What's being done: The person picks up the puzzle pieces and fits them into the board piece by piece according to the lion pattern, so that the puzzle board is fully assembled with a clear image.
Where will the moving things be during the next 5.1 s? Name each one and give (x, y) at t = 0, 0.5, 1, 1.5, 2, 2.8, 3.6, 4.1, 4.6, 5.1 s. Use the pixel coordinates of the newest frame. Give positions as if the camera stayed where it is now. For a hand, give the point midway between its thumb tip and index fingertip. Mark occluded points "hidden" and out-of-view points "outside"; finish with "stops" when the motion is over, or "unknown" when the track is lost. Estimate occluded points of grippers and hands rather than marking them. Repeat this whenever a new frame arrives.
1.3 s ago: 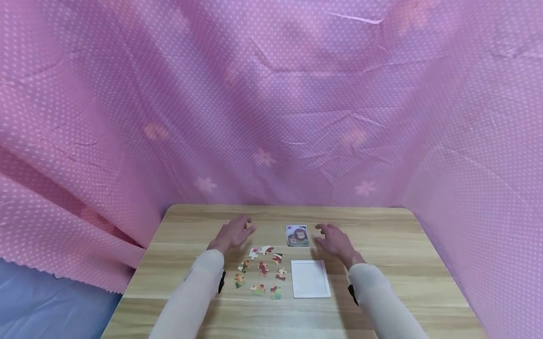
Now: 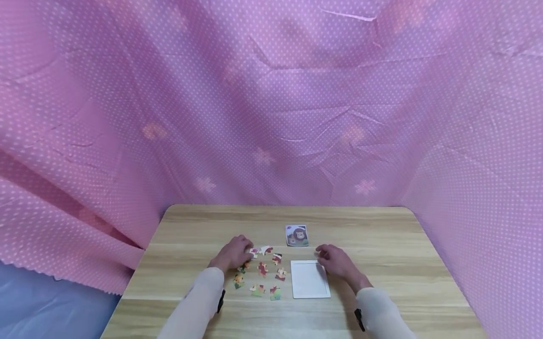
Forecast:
white puzzle piece with pink spot: (254, 253) (254, 253) (254, 254) (254, 257) (253, 259) (265, 257) (280, 258) (288, 261) (294, 265) (298, 266)
left hand: (249, 250) (250, 251) (250, 252) (250, 256) (248, 255) (262, 254) (277, 255) (286, 259) (290, 261) (294, 262)
right hand: (313, 255) (316, 259) (319, 269) (322, 276) (321, 278) (321, 275) stops

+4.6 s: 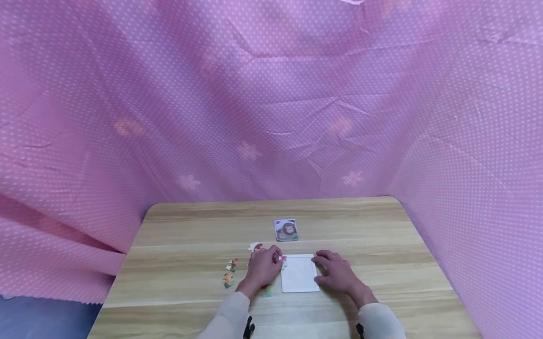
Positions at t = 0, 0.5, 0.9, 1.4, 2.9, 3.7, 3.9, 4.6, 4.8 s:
left hand: (279, 258) (283, 258) (283, 261) (285, 263) (286, 261) (273, 247) (270, 246) (255, 241) (252, 241)

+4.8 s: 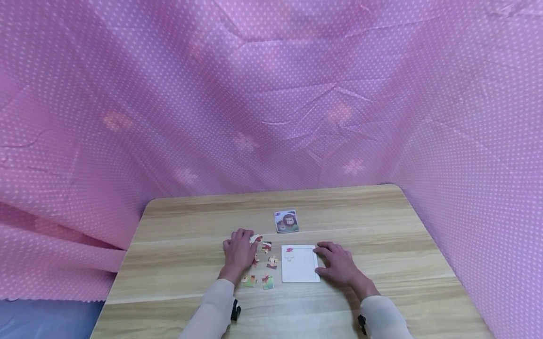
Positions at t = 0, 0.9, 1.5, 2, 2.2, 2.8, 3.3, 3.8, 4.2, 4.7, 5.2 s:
white puzzle piece with brown mane: (257, 239) (255, 243) (259, 243) (273, 246) (279, 248) (289, 250) (294, 250) (295, 251) (295, 250) (299, 252) (306, 258)
left hand: (252, 236) (249, 241) (253, 241) (267, 242) (273, 243) (284, 245) (288, 245) (289, 248) (289, 249) (291, 249) (297, 257)

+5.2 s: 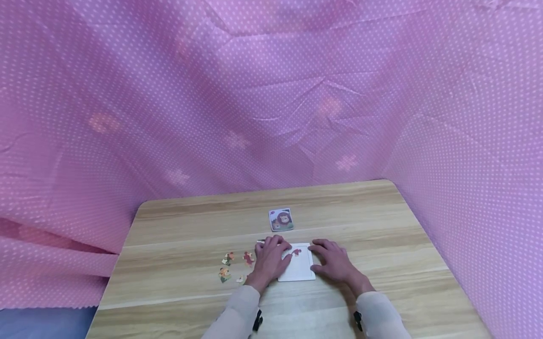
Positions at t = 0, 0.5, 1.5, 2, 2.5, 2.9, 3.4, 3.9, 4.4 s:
mane puzzle piece with dark corner: (260, 242) (260, 242) (260, 242) (260, 242) (260, 242) (254, 236) (255, 237) (263, 238) (275, 244)
left hand: (287, 250) (287, 250) (259, 234) (254, 233) (253, 233) (253, 234) (254, 238) (260, 237) (273, 243)
right hand: (305, 257) (306, 258) (299, 251) (298, 250) (297, 250) (297, 251) (298, 254) stops

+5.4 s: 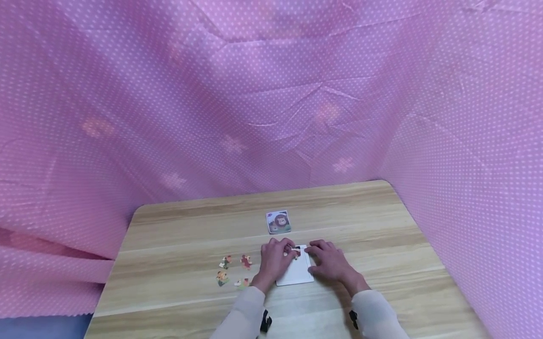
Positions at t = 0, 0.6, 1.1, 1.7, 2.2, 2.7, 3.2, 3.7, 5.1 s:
left hand: (292, 249) (294, 248) (296, 250) (295, 252) (285, 253) (275, 253) (262, 255) (244, 264) (220, 274)

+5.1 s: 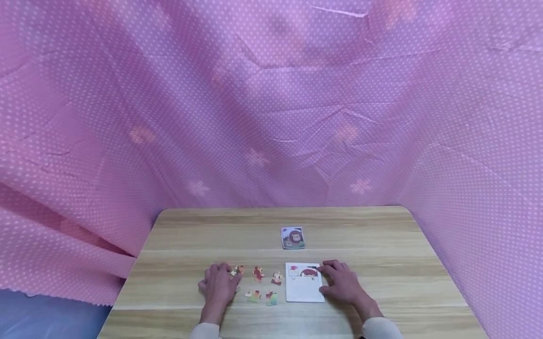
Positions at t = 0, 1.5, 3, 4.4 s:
green and orange puzzle piece: (238, 270) (253, 269) (293, 278) (295, 277)
left hand: (233, 272) (247, 268) (286, 273) (290, 274)

